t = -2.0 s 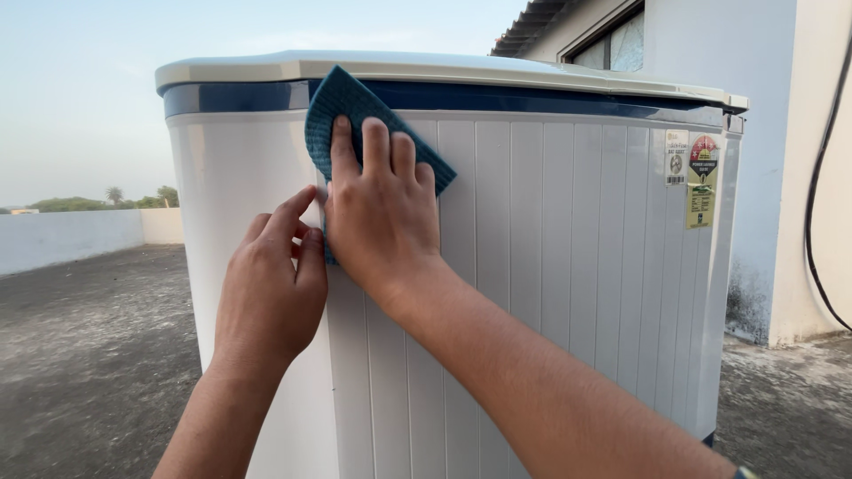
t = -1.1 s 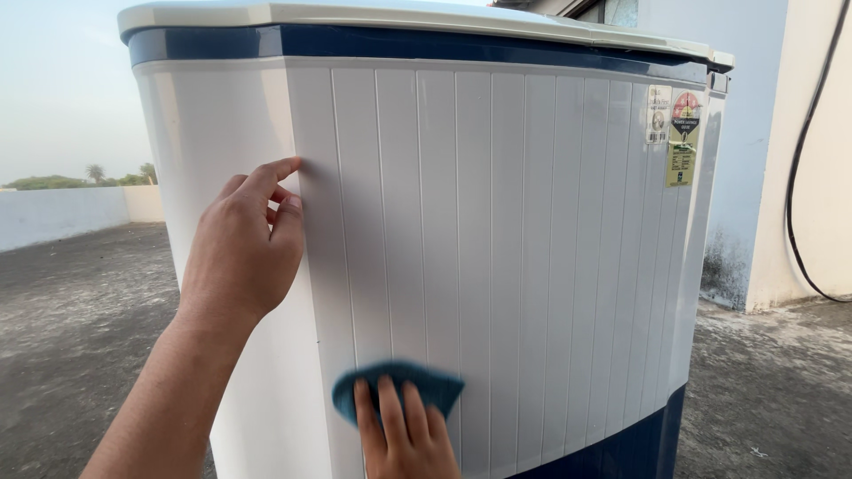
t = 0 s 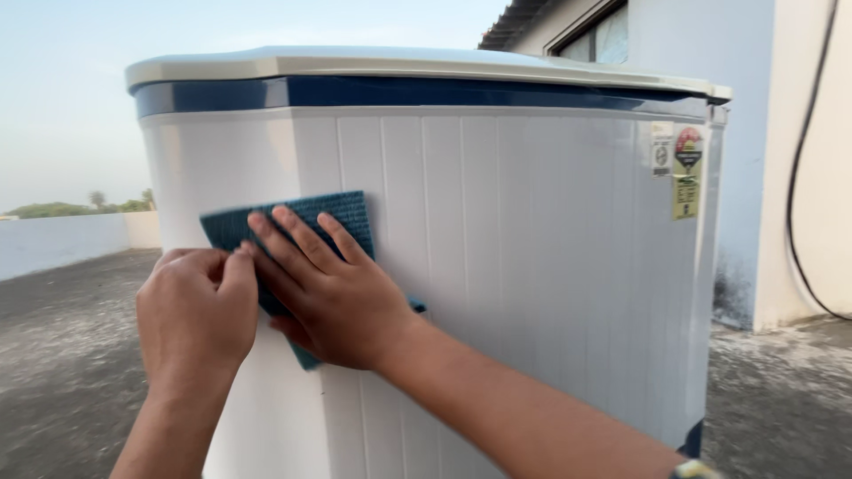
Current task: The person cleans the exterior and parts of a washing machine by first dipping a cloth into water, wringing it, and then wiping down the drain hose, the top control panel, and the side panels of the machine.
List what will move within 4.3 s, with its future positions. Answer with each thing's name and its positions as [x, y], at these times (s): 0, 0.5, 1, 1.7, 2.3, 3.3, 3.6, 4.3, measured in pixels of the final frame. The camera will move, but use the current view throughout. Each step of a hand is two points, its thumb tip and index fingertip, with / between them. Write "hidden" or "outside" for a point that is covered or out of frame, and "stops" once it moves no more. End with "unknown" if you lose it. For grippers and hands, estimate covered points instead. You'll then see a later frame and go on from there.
teal ribbed cleaning cloth: [306, 253] [426, 202] [442, 221] [459, 375] [503, 171] [509, 467] [502, 359] [571, 134]
left hand: [239, 245]/[236, 269] [392, 249]/[367, 207] [398, 260]/[388, 225] [394, 249]/[388, 225] [478, 242]/[467, 156] [456, 313]/[471, 255] [447, 284]/[462, 228] [564, 226]/[592, 149]
right hand: [269, 315]/[249, 242] [389, 256]/[385, 174] [406, 267]/[418, 197] [417, 412]/[449, 354] [457, 204]/[487, 121] [478, 462]/[488, 450] [468, 373]/[511, 322] [515, 171]/[572, 107]

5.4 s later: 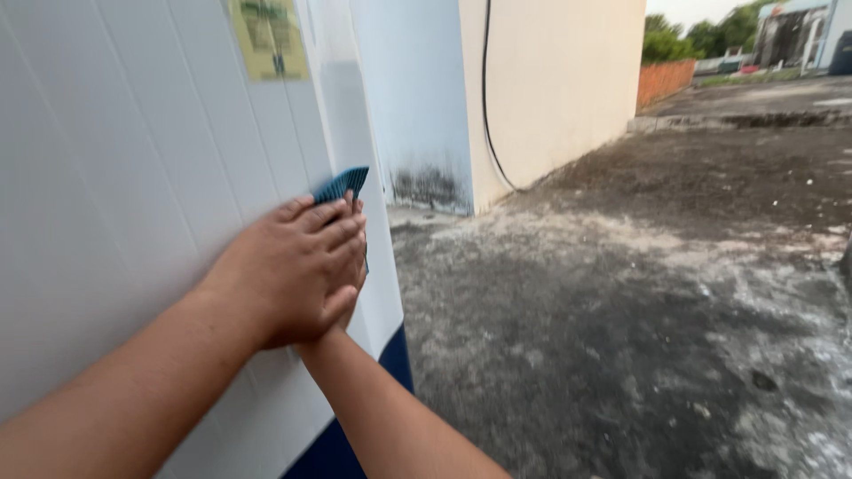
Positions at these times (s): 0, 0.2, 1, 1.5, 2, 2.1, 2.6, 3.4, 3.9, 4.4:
teal ribbed cleaning cloth: [337, 206] [335, 221] outside outside outside outside [70, 457] [333, 339] [171, 293] outside
left hand: [352, 294]/[361, 227] [336, 300]/[359, 229] outside unknown
right hand: [298, 222]/[360, 195] [283, 245]/[350, 217] outside unknown

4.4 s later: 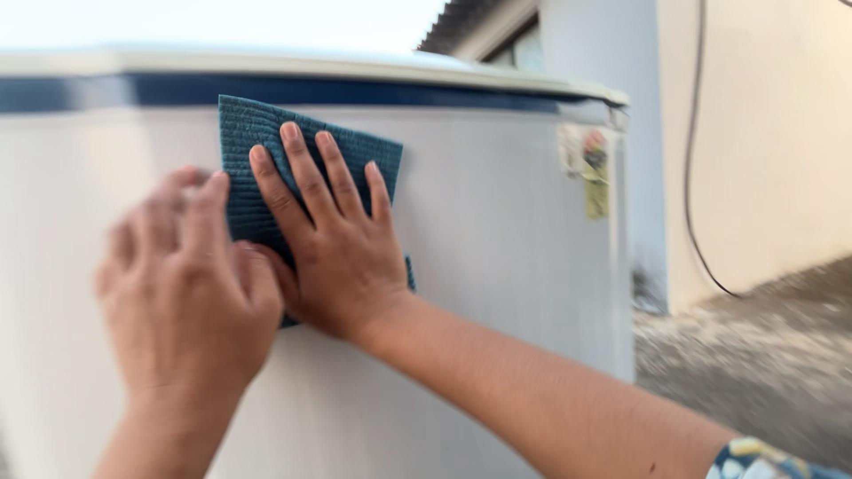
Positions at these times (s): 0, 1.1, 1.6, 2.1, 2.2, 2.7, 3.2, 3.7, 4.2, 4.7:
teal ribbed cleaning cloth: [304, 186] [232, 92] [69, 98] [193, 89] [222, 88] [414, 128] [467, 116] [477, 122] [496, 121] [427, 108]
left hand: [246, 247]/[212, 185] [224, 199]/[148, 138] [160, 189]/[62, 134] [302, 207]/[226, 122] [315, 190]/[252, 121] [425, 70]/outside [418, 164]/[371, 42] [399, 174]/[349, 64] [383, 173]/[338, 68] [374, 176]/[358, 61]
right hand: [253, 247]/[260, 151] [176, 130]/[191, 22] [68, 170]/outside [188, 148]/[126, 40] [220, 146]/[166, 41] [392, 121]/[409, 61] [450, 101]/[499, 66] [472, 83]/[524, 75] [513, 71]/[554, 79] [421, 80]/[467, 69]

